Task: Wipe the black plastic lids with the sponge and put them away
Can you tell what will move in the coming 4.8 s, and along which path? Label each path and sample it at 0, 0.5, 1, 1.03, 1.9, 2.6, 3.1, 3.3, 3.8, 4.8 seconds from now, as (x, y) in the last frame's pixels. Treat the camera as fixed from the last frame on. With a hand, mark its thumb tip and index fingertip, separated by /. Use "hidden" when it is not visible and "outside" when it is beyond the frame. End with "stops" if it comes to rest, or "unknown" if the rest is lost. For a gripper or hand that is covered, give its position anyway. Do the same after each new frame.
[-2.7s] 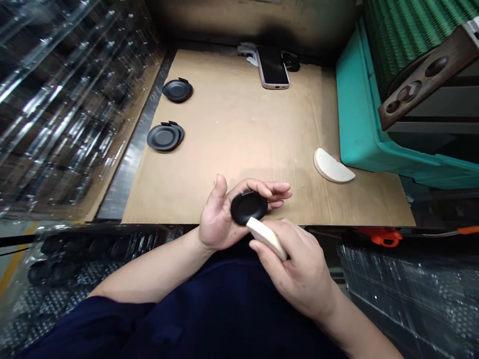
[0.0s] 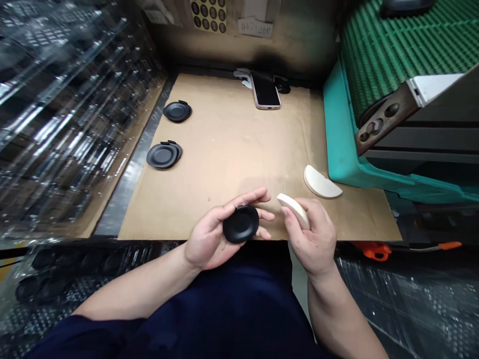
cream half-round sponge: (293, 208) (293, 209) (292, 211) (292, 212) (289, 213) (291, 212) (298, 219) (275, 230) (248, 226) (230, 220)
black oval plastic lid: (240, 224) (232, 212) (213, 203) (212, 199) (175, 111) stops
black oval plastic lid: (408, 6) (408, 6) (408, 6) (408, 6) (408, 6) (334, 48) (242, 205) (243, 212) (237, 211) (236, 206)
left hand: (236, 202)/(262, 190) (244, 223)/(243, 197) (223, 208)/(226, 184) (221, 203)/(224, 181) (247, 75)/(241, 39) (350, 70)/(345, 38) (231, 179)/(260, 183) (235, 187)/(266, 185) (234, 192)/(261, 181) (214, 178)/(253, 200)
right hand: (286, 210)/(286, 204) (285, 210)/(288, 206) (286, 212)/(285, 207) (286, 212)/(285, 207) (287, 212)/(282, 209) (289, 212)/(284, 210) (287, 221)/(291, 217) (269, 232)/(268, 222) (249, 226)/(245, 222) (238, 225)/(232, 218)

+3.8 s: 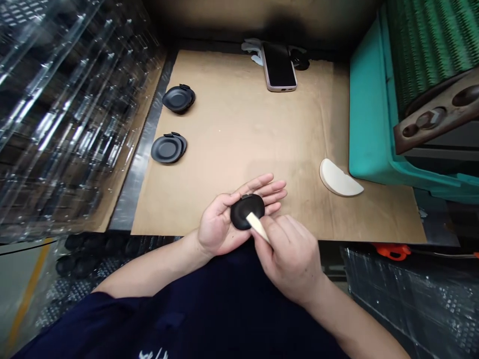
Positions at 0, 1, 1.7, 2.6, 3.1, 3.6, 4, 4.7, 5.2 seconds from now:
cream half-round sponge: (258, 226) (240, 221) (239, 219) (239, 215) (259, 224) (264, 218) (265, 215) (255, 224) (285, 241)
left hand: (243, 192)/(273, 179) (222, 177)/(265, 202) (213, 179)/(258, 201) (211, 180)/(260, 202) (241, 192)/(258, 200) (244, 188)/(276, 190) (246, 187)/(278, 190) (240, 183)/(267, 193) (221, 179)/(282, 193)
right hand: (259, 227)/(256, 222) (248, 226)/(241, 219) (242, 226)/(243, 224) (239, 223)/(240, 221) (255, 231)/(256, 229) (264, 223)/(265, 219) (267, 220)/(268, 218) (255, 230)/(256, 225) (275, 242)/(278, 237)

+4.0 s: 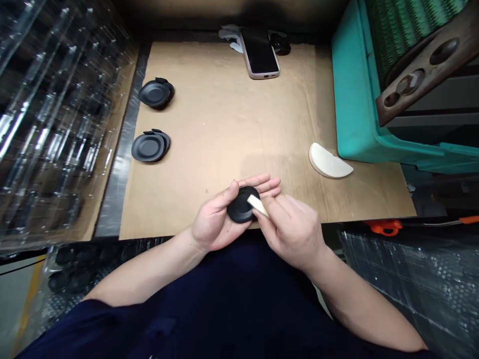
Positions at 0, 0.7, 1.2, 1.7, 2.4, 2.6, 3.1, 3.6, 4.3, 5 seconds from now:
cream half-round sponge: (257, 205) (248, 216) (279, 229) (261, 212) (247, 207) (258, 205) (245, 209) (265, 230) (231, 227) (250, 226)
black oval plastic lid: (243, 204) (238, 202) (237, 210) (239, 211) (243, 216) (247, 213) (244, 214) (242, 210) (239, 208) (237, 209)
left hand: (235, 179)/(268, 179) (227, 175)/(256, 182) (206, 172)/(269, 180) (235, 192)/(271, 180) (244, 192)/(274, 190) (244, 191)/(273, 189) (246, 190)/(276, 192) (217, 170)/(274, 185) (214, 171)/(260, 196) (231, 183)/(257, 195)
right hand: (259, 210)/(261, 209) (248, 221)/(249, 217) (269, 231)/(271, 226) (264, 219)/(261, 212) (262, 210)/(255, 205) (266, 209)/(259, 203) (261, 215)/(252, 208) (259, 230)/(257, 223) (241, 227)/(236, 221) (254, 232)/(250, 224)

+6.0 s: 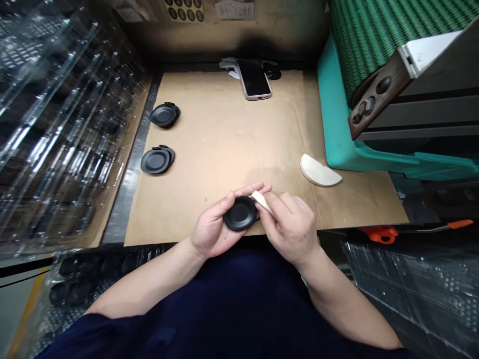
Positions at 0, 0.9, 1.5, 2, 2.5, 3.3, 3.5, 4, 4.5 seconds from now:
cream half-round sponge: (262, 201) (283, 199) (283, 202) (280, 203) (280, 204) (292, 201) (293, 205) (264, 226) (249, 229)
black oval plastic lid: (240, 213) (235, 217) (203, 199) (162, 159) (159, 160) (154, 161) stops
black oval plastic lid: hidden hidden outside outside outside (271, 130) (263, 202) (244, 212) (239, 215)
left hand: (234, 188)/(261, 186) (247, 224)/(247, 198) (213, 203)/(209, 174) (180, 159)/(165, 128) outside (276, 149)/(287, 97) (259, 216)/(270, 175) (233, 195)/(264, 190) (230, 201)/(260, 195)
right hand: (263, 208)/(260, 199) (277, 201)/(278, 198) (276, 203)/(277, 199) (276, 204)/(275, 201) (278, 206)/(274, 204) (289, 202)/(288, 198) (286, 207)/(288, 202) (260, 230)/(256, 221) (252, 228)/(250, 222)

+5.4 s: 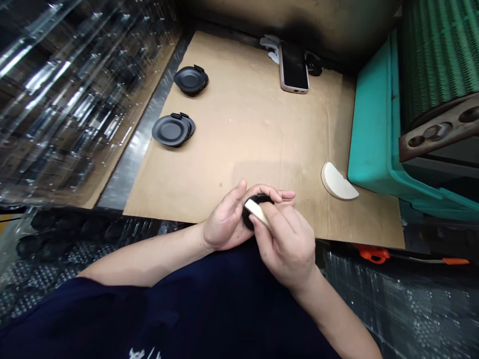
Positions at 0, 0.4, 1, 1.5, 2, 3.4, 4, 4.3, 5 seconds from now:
cream half-round sponge: (256, 211) (257, 212) (257, 214) (257, 214) (252, 221) (262, 236) (271, 230) (259, 235) (260, 232)
left hand: (246, 178)/(277, 202) (246, 177)/(278, 202) (242, 178)/(274, 202) (244, 179)/(280, 202) (242, 176)/(282, 204) (262, 199)/(278, 202) (264, 201)/(280, 203) (257, 190)/(276, 197) (254, 186)/(274, 193)
right hand: (257, 223)/(253, 212) (260, 223)/(257, 209) (254, 221)/(254, 214) (256, 220)/(257, 208) (254, 226)/(253, 216) (264, 235)/(263, 240) (269, 231)/(268, 233) (260, 236)/(257, 233) (258, 234)/(256, 229)

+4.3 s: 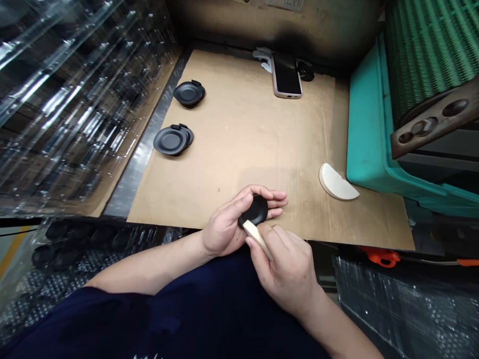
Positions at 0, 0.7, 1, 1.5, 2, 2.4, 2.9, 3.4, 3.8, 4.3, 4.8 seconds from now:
cream half-round sponge: (256, 237) (258, 234) (268, 228) (272, 229) (273, 228) (278, 223) (279, 212) (275, 212) (276, 223) (251, 230) (258, 222)
black oval plastic lid: (253, 211) (254, 209) (254, 209) (255, 211) (256, 210) (260, 217) (260, 219) (259, 217) (255, 212) (254, 209) (256, 214)
left hand: (252, 192)/(271, 198) (250, 189)/(269, 195) (250, 189)/(270, 195) (251, 192)/(273, 198) (253, 193)/(275, 198) (261, 198)/(288, 201) (262, 198)/(289, 201) (260, 196)/(287, 199) (255, 193)/(278, 198) (244, 182)/(273, 200) (247, 183)/(283, 202)
right hand: (257, 239)/(255, 236) (256, 237)/(253, 231) (265, 229)/(265, 220) (266, 230)/(268, 223) (267, 229)/(269, 220) (275, 224)/(278, 212) (277, 219)/(279, 208) (277, 224)/(278, 212) (269, 227)/(269, 217) (255, 231)/(255, 221) (261, 230)/(259, 219)

